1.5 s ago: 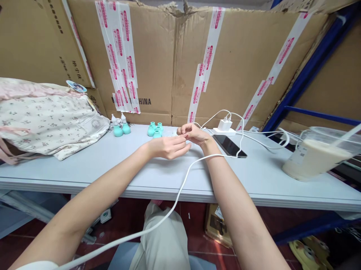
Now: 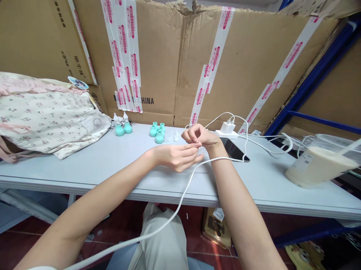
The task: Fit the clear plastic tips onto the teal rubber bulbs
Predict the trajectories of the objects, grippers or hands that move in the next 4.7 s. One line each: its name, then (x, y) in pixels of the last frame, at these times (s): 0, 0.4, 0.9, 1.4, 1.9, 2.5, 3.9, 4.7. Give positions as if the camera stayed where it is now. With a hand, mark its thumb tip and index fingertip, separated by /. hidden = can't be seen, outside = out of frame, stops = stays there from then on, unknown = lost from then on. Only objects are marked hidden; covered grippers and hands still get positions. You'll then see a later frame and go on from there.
clear plastic tip: hidden hidden (187, 127) (185, 131) (182, 129) (172, 127) (172, 131) (172, 125)
left hand: (195, 158)/(203, 159) (194, 157)/(202, 157) (187, 136)/(188, 129) (185, 134)/(185, 129) (187, 132)/(184, 128) (176, 121)/(175, 125) (169, 125)/(168, 138) (170, 115)/(168, 132)
right hand: (196, 145)/(197, 141) (196, 144)/(196, 140) (188, 122)/(188, 123) (180, 133)/(175, 129) (180, 134)/(178, 131) (192, 141)/(192, 133) (172, 132)/(179, 132) (172, 123)/(172, 124)

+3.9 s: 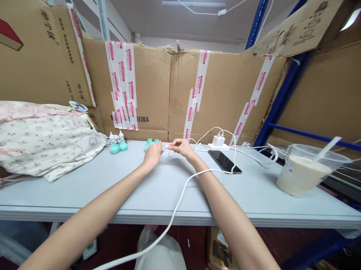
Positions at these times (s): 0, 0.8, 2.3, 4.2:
teal rubber bulb: hidden hidden (162, 151) (168, 142)
clear plastic tip: (165, 147) (165, 141) (172, 141) (167, 132)
left hand: (163, 142)/(162, 154) (163, 133)/(161, 148) (161, 149)/(161, 145) (165, 137)/(172, 134)
right hand: (165, 148)/(172, 147) (165, 140)/(165, 141) (173, 136)/(173, 139) (162, 145)/(164, 137)

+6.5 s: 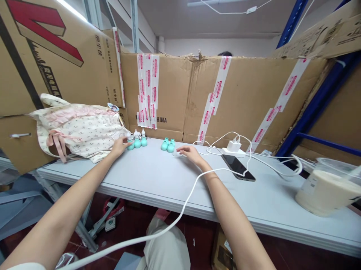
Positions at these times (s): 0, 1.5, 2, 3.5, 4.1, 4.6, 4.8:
clear plastic tip: hidden (185, 145) (177, 143) (177, 148) (173, 142) stops
left hand: (133, 142)/(129, 139) (160, 139)/(164, 136) (178, 145)/(178, 142) (179, 152)/(176, 147) (175, 146)/(174, 142) (173, 144)/(173, 139) (173, 144)/(173, 140)
right hand: (181, 153)/(177, 151) (187, 143)/(187, 144) (180, 144)/(179, 144) (189, 152)/(189, 153) (182, 147)/(182, 147) stops

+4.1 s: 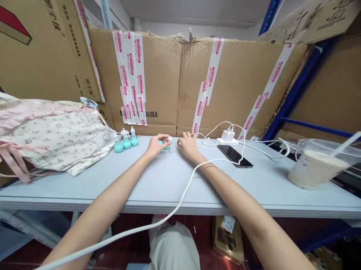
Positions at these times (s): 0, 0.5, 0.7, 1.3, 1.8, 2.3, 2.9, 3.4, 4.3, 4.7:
left hand: (173, 143)/(171, 138) (171, 141)/(169, 136) (170, 141)/(169, 136) (172, 143)/(173, 139) (174, 141)/(174, 138) (172, 142)/(176, 139) (171, 144)/(176, 141) (173, 141)/(176, 138) (170, 142)/(177, 138) (174, 143)/(179, 140)

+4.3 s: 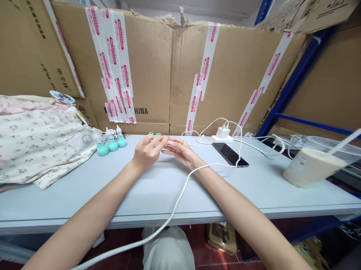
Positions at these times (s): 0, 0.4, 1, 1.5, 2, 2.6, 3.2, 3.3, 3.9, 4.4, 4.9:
clear plastic tip: hidden hidden hidden hidden (182, 137) (179, 136) hidden hidden hidden hidden (167, 134)
left hand: (160, 143)/(168, 138) (165, 144)/(171, 140) (177, 142)/(183, 139) (178, 145)/(185, 142) (179, 140)/(182, 133) (173, 134)/(171, 129) (157, 128)/(157, 128) (156, 128)/(157, 128) (157, 128)/(158, 132) (177, 143)/(176, 136) (170, 133)/(168, 133)
right hand: (168, 143)/(166, 140) (171, 144)/(169, 142) (183, 142)/(182, 140) (183, 145)/(186, 144) (183, 138)/(183, 137) (185, 135)/(184, 134) (194, 146)/(192, 146) (193, 147)/(192, 146) (166, 151)/(162, 145) (176, 135)/(176, 137) (179, 147)/(180, 147)

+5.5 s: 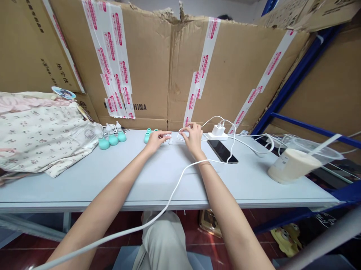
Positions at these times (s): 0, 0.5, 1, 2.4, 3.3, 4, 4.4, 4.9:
left hand: (171, 137)/(172, 134) (166, 132)/(166, 130) (172, 139)/(172, 137) (173, 145)/(175, 142) (172, 138)/(173, 138) (169, 135)/(171, 137) (169, 136)/(170, 136) (172, 136)/(172, 134)
right hand: (181, 132)/(180, 133) (180, 130)/(179, 131) (188, 153)/(187, 150) (172, 142)/(171, 142) (171, 138)/(171, 139) (176, 133)/(173, 132) (188, 137)/(191, 134) (179, 133)/(178, 132)

